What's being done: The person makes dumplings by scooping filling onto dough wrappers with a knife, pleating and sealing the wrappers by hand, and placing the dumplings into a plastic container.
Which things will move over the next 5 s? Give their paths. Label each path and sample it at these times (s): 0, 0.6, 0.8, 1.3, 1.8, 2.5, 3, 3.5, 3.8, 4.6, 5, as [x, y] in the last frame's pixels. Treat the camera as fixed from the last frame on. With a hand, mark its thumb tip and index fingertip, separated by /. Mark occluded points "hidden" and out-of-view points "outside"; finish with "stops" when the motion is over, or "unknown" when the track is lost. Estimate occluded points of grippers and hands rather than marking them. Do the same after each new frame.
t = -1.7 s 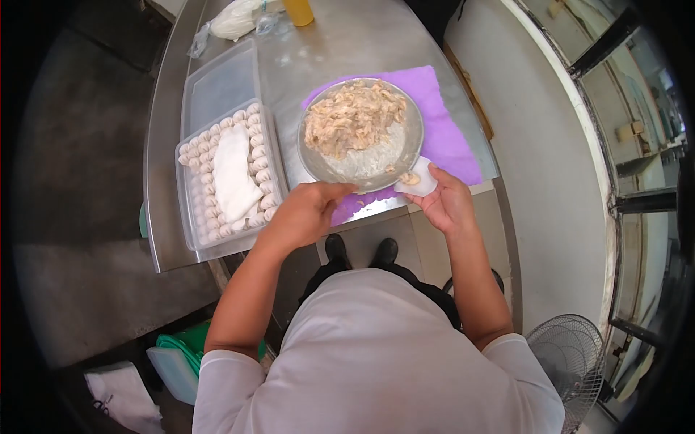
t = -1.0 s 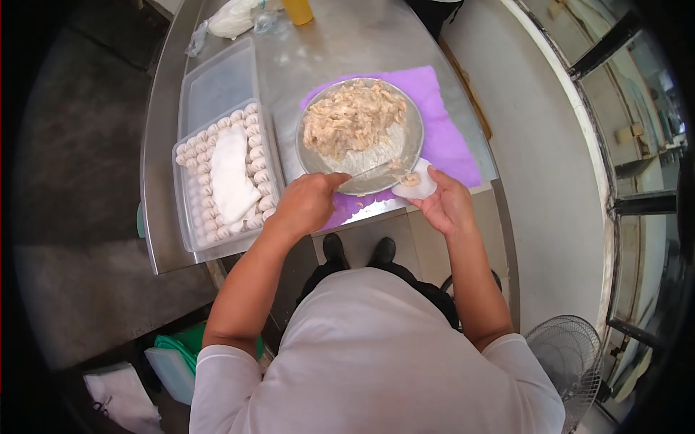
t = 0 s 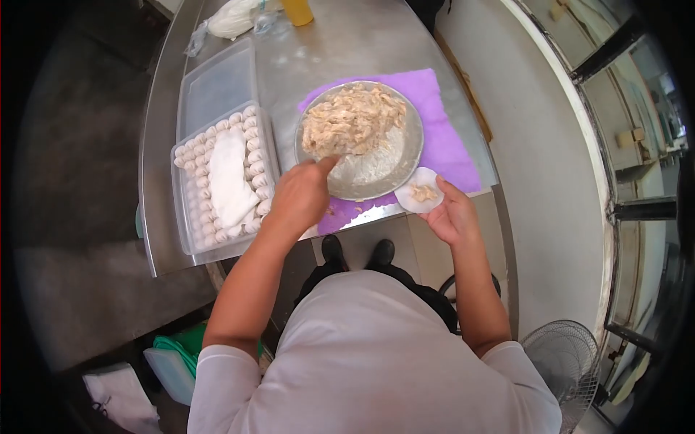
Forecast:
metal table knife: [341, 156] [352, 170] [360, 188] [349, 180] [343, 166] [372, 197] [384, 193] [347, 182] [372, 198] [333, 178] [333, 178]
white dumpling wrapper with filling: [419, 191] [422, 191] [422, 191] [422, 192] [420, 192] [417, 186] [424, 193] [417, 181] [410, 184] [358, 201] [295, 247]
left hand: [319, 180]/[332, 158] [325, 191]/[336, 176] [334, 208]/[349, 191] [315, 206]/[334, 184] [315, 195]/[328, 173] [347, 221]/[361, 204] [340, 221]/[365, 204] [313, 216]/[330, 195] [333, 222]/[355, 204] [343, 195]/[354, 191] [273, 269]/[279, 238]
right hand: [441, 176]/[421, 173] [442, 178]/[424, 174] [440, 178]/[420, 175] [440, 177]/[421, 173] [439, 176]/[420, 172] [436, 170]/[415, 165] [450, 175]/[426, 172] [447, 164]/[418, 160] [432, 163]/[405, 161] [369, 195]/[359, 181] [318, 271]/[305, 228]

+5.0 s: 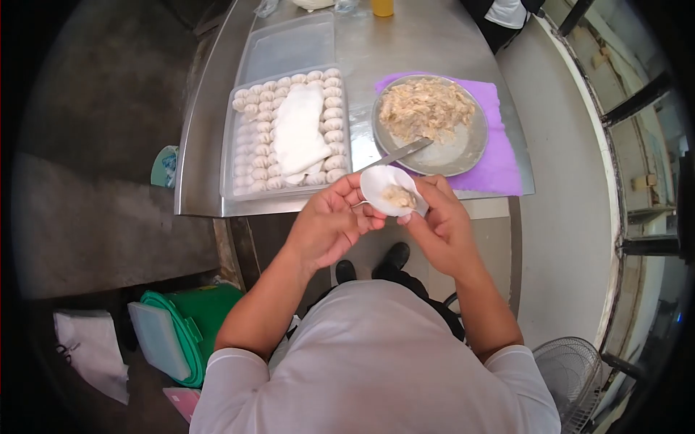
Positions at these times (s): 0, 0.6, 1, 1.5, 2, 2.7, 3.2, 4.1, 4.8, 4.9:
white dumpling wrapper with filling: [391, 191] [212, 291] [187, 297] [180, 304] [187, 293] [187, 294] [185, 298] [215, 283] [285, 219] [283, 200]
left hand: [364, 209]/[376, 179] [234, 308]/[213, 276] [198, 314]/[184, 288] [194, 323]/[182, 296] [200, 312]/[192, 283] [197, 306]/[187, 287] [186, 312]/[185, 285] [216, 282]/[207, 268] [266, 209]/[301, 204] [267, 195]/[288, 179]
right hand: [405, 222]/[404, 175] [226, 311]/[222, 256] [211, 311]/[203, 297] [197, 312]/[190, 303] [192, 297]/[188, 286] [192, 298]/[190, 291] [191, 304]/[191, 297] [221, 282]/[219, 273] [296, 226]/[288, 205] [300, 214]/[295, 188]

